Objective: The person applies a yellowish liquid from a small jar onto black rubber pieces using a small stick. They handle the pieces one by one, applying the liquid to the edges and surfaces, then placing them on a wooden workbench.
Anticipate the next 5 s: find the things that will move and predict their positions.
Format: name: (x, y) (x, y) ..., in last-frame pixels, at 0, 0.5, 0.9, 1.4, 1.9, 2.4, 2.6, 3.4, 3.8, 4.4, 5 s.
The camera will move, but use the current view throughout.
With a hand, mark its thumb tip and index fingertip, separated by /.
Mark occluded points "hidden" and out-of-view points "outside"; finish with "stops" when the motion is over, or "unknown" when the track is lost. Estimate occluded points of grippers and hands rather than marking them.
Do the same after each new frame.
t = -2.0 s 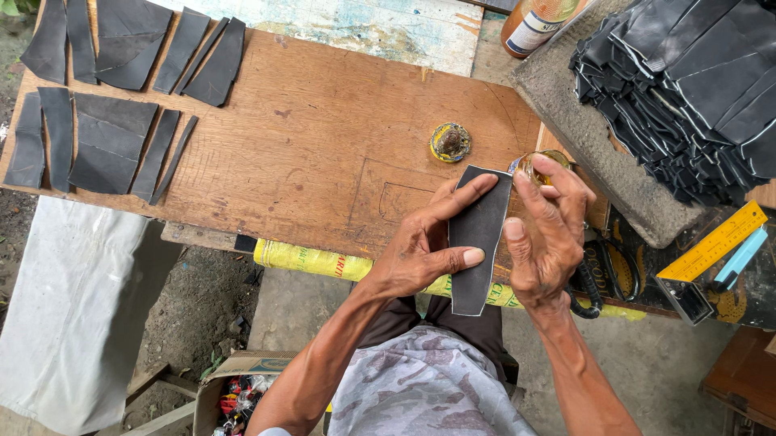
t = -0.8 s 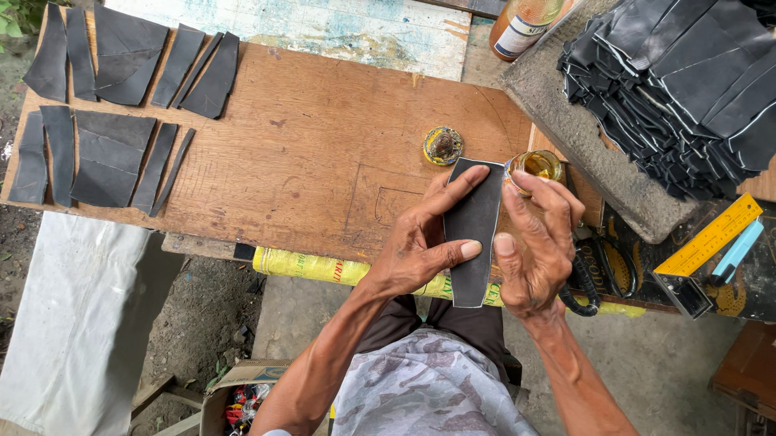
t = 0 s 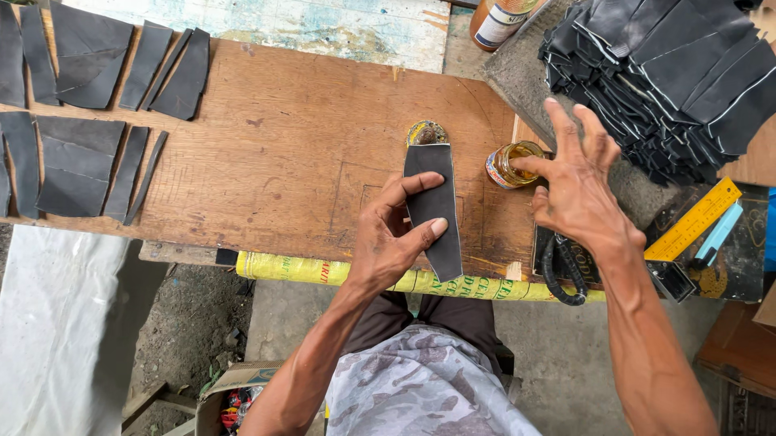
wide tapered black rubber piece: (433, 208) (436, 203) (445, 207) (455, 195) (459, 198) (448, 191) (448, 189) (432, 174) (420, 166) (409, 166) (359, 215)
left hand: (445, 224)/(439, 182) (445, 223)/(439, 176) (452, 238)/(449, 176) (467, 246)/(454, 160) (465, 251)/(457, 164) (460, 243)/(446, 153) (460, 242)/(444, 153) (453, 234)/(422, 137) (450, 227)/(406, 130) (445, 218)/(397, 132) (307, 252)/(313, 229)
right hand: (543, 198)/(519, 170) (565, 191)/(537, 179) (562, 183)/(534, 177) (482, 229)/(482, 193) (483, 225)/(484, 188) (474, 251)/(476, 219) (479, 255)/(478, 216) (466, 255)/(463, 216) (461, 262)/(462, 226) (475, 263)/(475, 231) (402, 203)/(422, 148)

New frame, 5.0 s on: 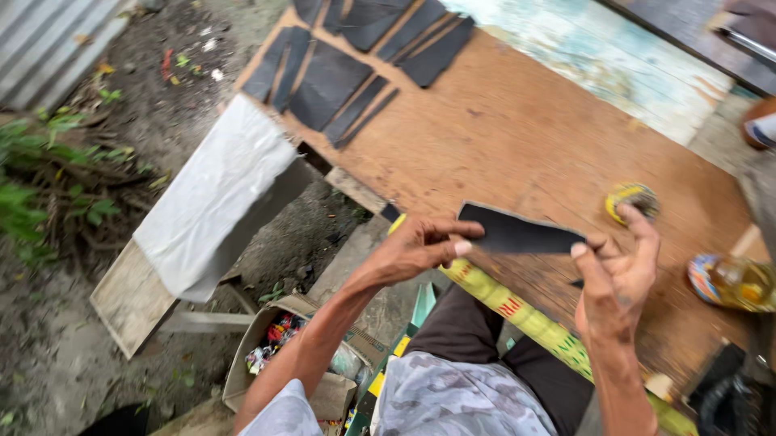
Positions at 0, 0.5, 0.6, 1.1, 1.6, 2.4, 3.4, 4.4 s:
wide tapered black rubber piece: (521, 234) (370, 127) (366, 125) (377, 124) stops
short black rubber strip: hidden hidden hidden hidden hidden outside (687, 246) (653, 277)
left hand: (466, 243)/(476, 226) (364, 170)/(355, 146) (363, 167)/(351, 141) (317, 103)/(328, 109) (349, 122)/(335, 119) (521, 153)/(497, 153) (668, 265)/(675, 227) (643, 296)/(670, 250)
right hand: (579, 245)/(629, 205) (410, 162)/(411, 102) (400, 154)/(393, 92) (388, 148)/(394, 88) (540, 250)/(546, 215) outside (729, 326)/(774, 308) outside/(762, 303)

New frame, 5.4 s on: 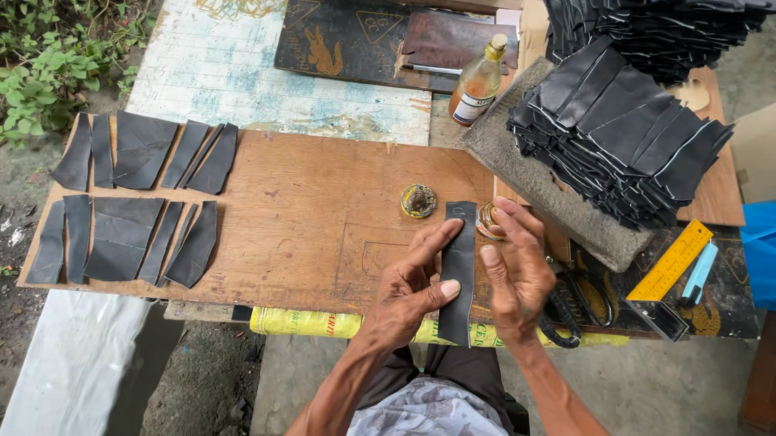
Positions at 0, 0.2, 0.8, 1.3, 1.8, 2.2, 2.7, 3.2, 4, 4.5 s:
short black rubber strip: (457, 271) (459, 275) (455, 269) (452, 264) (444, 240) (446, 240) (443, 237) (422, 224) (417, 221) (411, 227)
left hand: (457, 295)/(458, 229) (460, 297)/(461, 230) (456, 289)/(457, 223) (452, 283)/(451, 218) (450, 277)/(435, 209) (452, 277)/(439, 206) (448, 275)/(433, 200) (437, 271)/(413, 191) (434, 265)/(403, 188) (423, 268)/(397, 197)
right hand: (492, 246)/(498, 214) (485, 245)/(492, 210) (482, 252)/(475, 233) (484, 250)/(473, 242) (477, 259)/(482, 217) (475, 255)/(478, 218) (475, 268)/(466, 231) (453, 296)/(450, 254) (449, 299)/(453, 276) (465, 325)/(446, 289)

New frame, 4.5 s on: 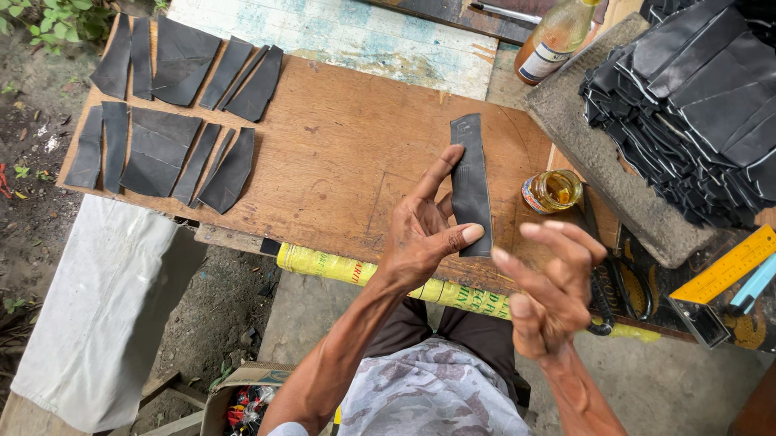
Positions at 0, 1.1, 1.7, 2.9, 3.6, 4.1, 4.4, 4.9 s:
short black rubber strip: (470, 185) (407, 184) (345, 95) (323, 95) stops
long black rubber strip: hidden hidden hidden (713, 50) (713, 50) (743, 43) (713, 123) (530, 190)
yellow jar lid: (470, 157) (470, 157) (485, 168) (539, 238) stops
left hand: (480, 232)/(458, 149) (386, 206)/(396, 173) (321, 110)/(337, 75) (563, 92)/(568, 82) (694, 69)/(734, 60) outside (729, 136)/outside (545, 178)/(545, 146)
right hand: (525, 303)/(503, 260) (446, 193)/(492, 129) (467, 178)/(491, 124) (632, 227)/(698, 207) (771, 121)/outside (774, 106)/outside outside (614, 204)/(660, 150)

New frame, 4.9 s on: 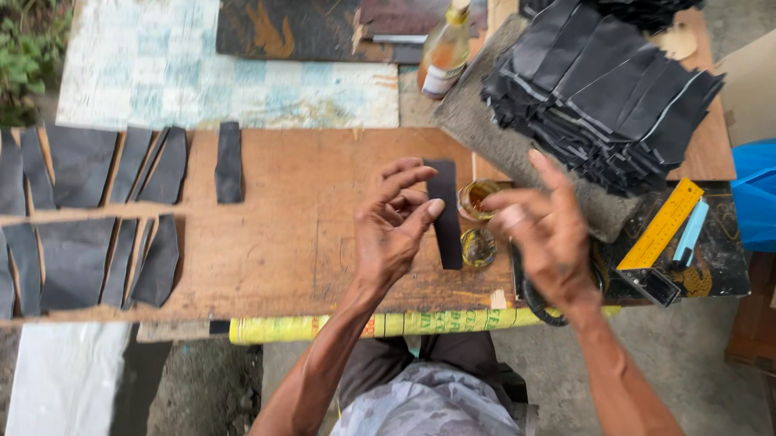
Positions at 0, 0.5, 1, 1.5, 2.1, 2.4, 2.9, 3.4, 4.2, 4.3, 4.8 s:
long black rubber strip: (444, 213) (405, 255) (420, 278) (418, 280) (435, 276) (439, 275) (436, 268) (433, 259) (408, 217) (407, 208) (403, 205)
left hand: (440, 209)/(432, 179) (396, 265)/(388, 224) (414, 283)/(410, 233) (417, 288)/(410, 234) (424, 301)/(412, 218) (425, 302)/(415, 219) (424, 296)/(412, 213) (420, 287)/(404, 204) (409, 252)/(390, 206) (410, 266)/(385, 201) (409, 271)/(379, 192)
right hand: (505, 219)/(529, 161) (497, 230)/(468, 210) (512, 219)/(483, 214) (513, 219)/(480, 215) (449, 258)/(452, 221) (449, 257)/(449, 217) (448, 269)/(437, 235) (439, 288)/(430, 256) (445, 281)/(439, 245) (434, 277)/(431, 233) (435, 277)/(422, 244)

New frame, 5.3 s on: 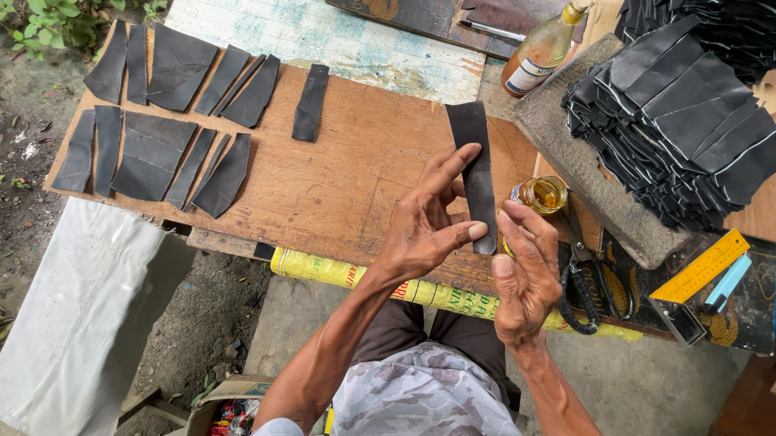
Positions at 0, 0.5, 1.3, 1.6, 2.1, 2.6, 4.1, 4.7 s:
long black rubber strip: (477, 178) (478, 177) (454, 168) (463, 181) (482, 254) (497, 268) (478, 245) (494, 246)
left hand: (489, 233)/(476, 146) (489, 243)/(478, 147) (484, 224)/(453, 140) (470, 199)/(445, 156) (458, 256)/(441, 211) (477, 307)/(507, 252) (479, 267)/(487, 198) (495, 269)/(502, 197)
right hand: (504, 257)/(501, 222) (486, 251)/(497, 203) (526, 268)/(520, 244) (494, 242)/(536, 197) (542, 242)/(586, 195) (532, 220)/(570, 163) (569, 209)/(565, 192) (518, 236)/(528, 199)

